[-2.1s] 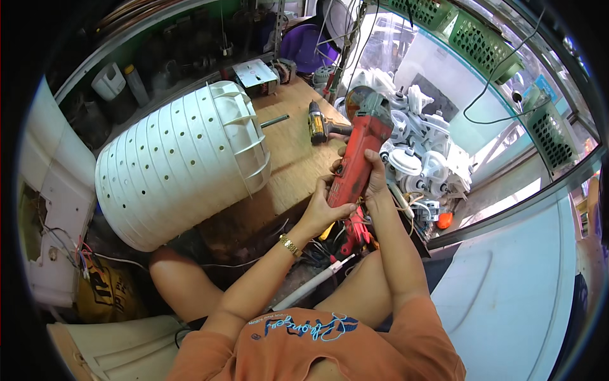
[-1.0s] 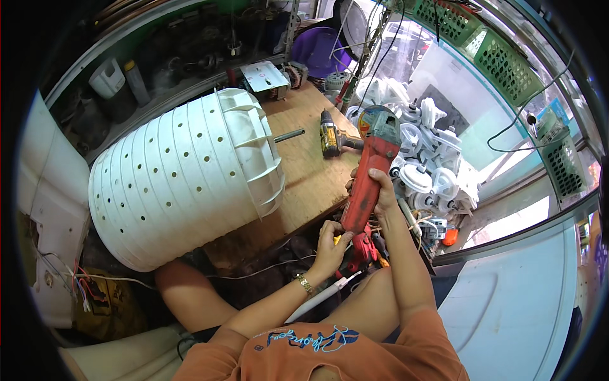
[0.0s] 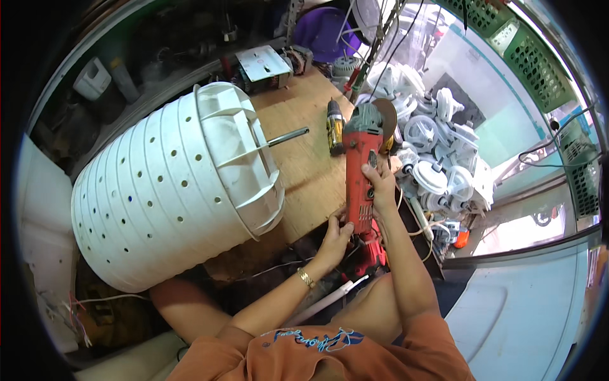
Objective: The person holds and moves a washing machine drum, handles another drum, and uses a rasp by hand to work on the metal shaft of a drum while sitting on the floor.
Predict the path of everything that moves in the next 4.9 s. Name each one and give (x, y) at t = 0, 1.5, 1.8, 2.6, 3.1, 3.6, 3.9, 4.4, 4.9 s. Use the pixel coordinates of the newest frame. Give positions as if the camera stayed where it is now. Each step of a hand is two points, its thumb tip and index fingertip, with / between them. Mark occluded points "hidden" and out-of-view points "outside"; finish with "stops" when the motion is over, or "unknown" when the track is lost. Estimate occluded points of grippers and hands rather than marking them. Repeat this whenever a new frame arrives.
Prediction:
red angle grinder: (364, 164) (356, 172) (348, 180) (325, 176) stops
white perforated washing machine drum: (176, 186) (179, 199) (181, 202) stops
left hand: (349, 221)/(346, 214) (171, 148)/(164, 111) (172, 150)/(166, 112) (170, 148)/(167, 114) unknown
right hand: (361, 166)/(365, 169) (351, 207)/(363, 177) (345, 214)/(364, 179) (317, 211)/(346, 175) (322, 208)/(345, 174) (324, 209)/(348, 172) (326, 211)/(349, 174) (325, 207)/(349, 172) (326, 206)/(350, 172)

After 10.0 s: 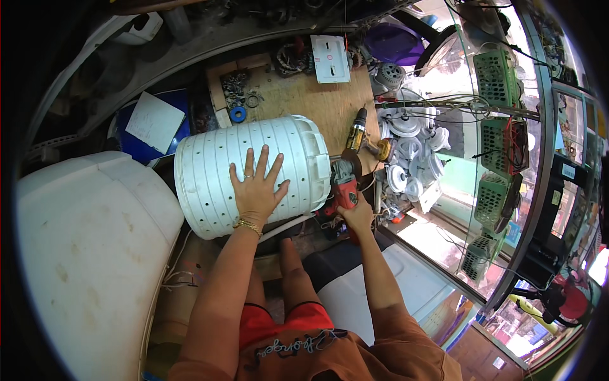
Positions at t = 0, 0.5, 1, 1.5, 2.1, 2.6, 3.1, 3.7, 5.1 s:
red angle grinder: (345, 189) (347, 191) (346, 192) (346, 190) (347, 188) (371, 205) (389, 218) (399, 221) (398, 193)
yellow and black cordless drill: (366, 142) (366, 142) (366, 142) (366, 142) (366, 142) (366, 142) (366, 142) (366, 142) (357, 151)
right hand: (338, 210)/(356, 192) (340, 212)/(358, 195) (339, 212)/(357, 194) (339, 212)/(356, 192) (341, 210)/(358, 192) (361, 214)/(367, 203) (391, 220)/(384, 216) (395, 225)/(396, 219) (392, 212)/(405, 202)

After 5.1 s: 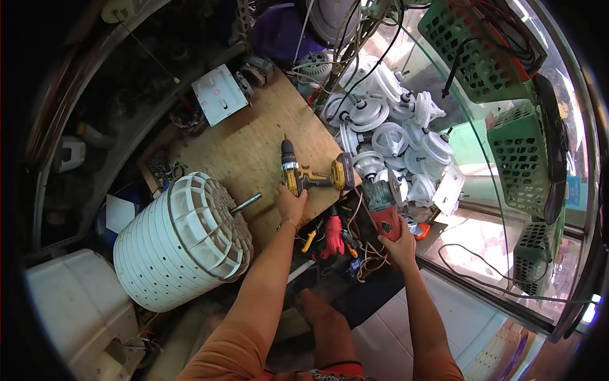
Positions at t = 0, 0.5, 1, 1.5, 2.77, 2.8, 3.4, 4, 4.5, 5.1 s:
red angle grinder: (383, 208) (317, 143) (298, 129) (307, 139) stops
yellow and black cordless drill: (309, 175) (301, 219) (297, 200) (301, 193) stops
cream power cord: (366, 252) (366, 252) (366, 252) (361, 211) (351, 202) (351, 202) (351, 202) (351, 202) (351, 202) (353, 217)
left hand: (305, 193)/(284, 185) (298, 237)/(278, 234) (289, 215)/(269, 207) (298, 288)/(293, 278) (292, 274)/(295, 270) (291, 273)/(294, 268) (275, 290)/(275, 282) (292, 260)/(290, 252) (304, 253)/(303, 247) (306, 235)/(307, 234)
right hand: (379, 238)/(397, 217) (320, 163)/(328, 138) (320, 155)/(330, 141) (382, 213)/(386, 210) (384, 220)/(385, 210) (390, 221)/(393, 212) (362, 263)/(359, 263) (367, 259)/(368, 256) (355, 245)/(359, 240) (360, 239)/(363, 236)

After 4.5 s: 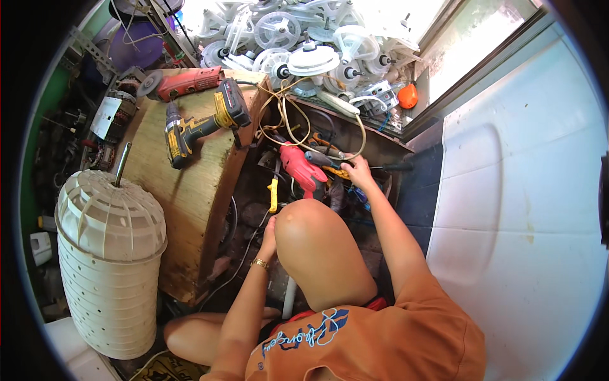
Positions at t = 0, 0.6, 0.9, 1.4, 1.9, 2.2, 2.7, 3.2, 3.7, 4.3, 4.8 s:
hacksaw with dark wrapped handle: (337, 193) (337, 193) (337, 193) (337, 193) (331, 179) (343, 176) (365, 171) (353, 170) (392, 130) (352, 108) (380, 211)
yellow-handled hand tool: (273, 194) (275, 188) (273, 188) (268, 191) (268, 188) (274, 188) (275, 187) (281, 172) (291, 168) (288, 172) (283, 177)
orange-handled screwdriver: (336, 171) (336, 171) (336, 171) (336, 171) (336, 171) (336, 171) (351, 148) (327, 172) (347, 176) (369, 230) hidden
left hand: (286, 218)/(283, 213) (272, 193)/(275, 194) (271, 194)/(275, 194) (272, 198)/(274, 198) (280, 194)/(281, 193) (285, 194)/(282, 190) (287, 195)/(282, 187) (301, 171)/(297, 171) (303, 170)/(302, 171) (300, 178)/(294, 170) (293, 184)/(286, 174)
right hand: (343, 167)/(344, 160) (341, 154)/(343, 150) (355, 169)/(357, 166) (337, 189)/(354, 173) (337, 190)/(342, 179) (352, 167)/(350, 169) (371, 178)/(371, 174) (379, 167)/(368, 160) (411, 129)/(397, 124) (384, 102)/(359, 103) (385, 200)/(376, 201)

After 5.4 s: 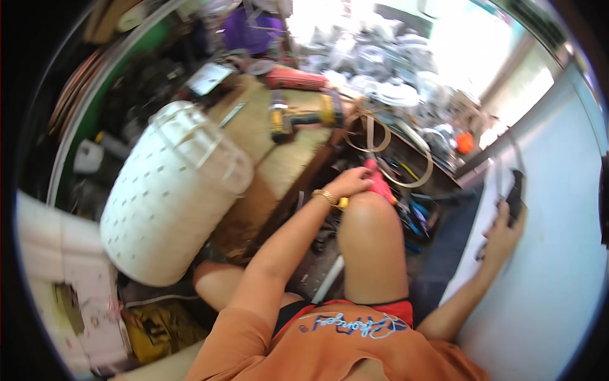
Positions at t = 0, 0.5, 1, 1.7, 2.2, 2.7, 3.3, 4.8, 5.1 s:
hacksaw with dark wrapped handle: (515, 181) (317, 137) (279, 140) (289, 148) (289, 145) (278, 141) (275, 139) (271, 131) (276, 137)
left hand: (374, 184)/(373, 173) (178, 85)/(173, 84) (195, 103)/(191, 106) (201, 111)/(202, 118) stops
right hand: (503, 204)/(508, 200) (350, 164)/(338, 164) (306, 162)/(302, 163) (309, 173)/(309, 173) (316, 173)/(312, 177) (304, 166)/(304, 172) (299, 164)/(300, 170) (286, 154)/(289, 159) (292, 157)/(294, 163)

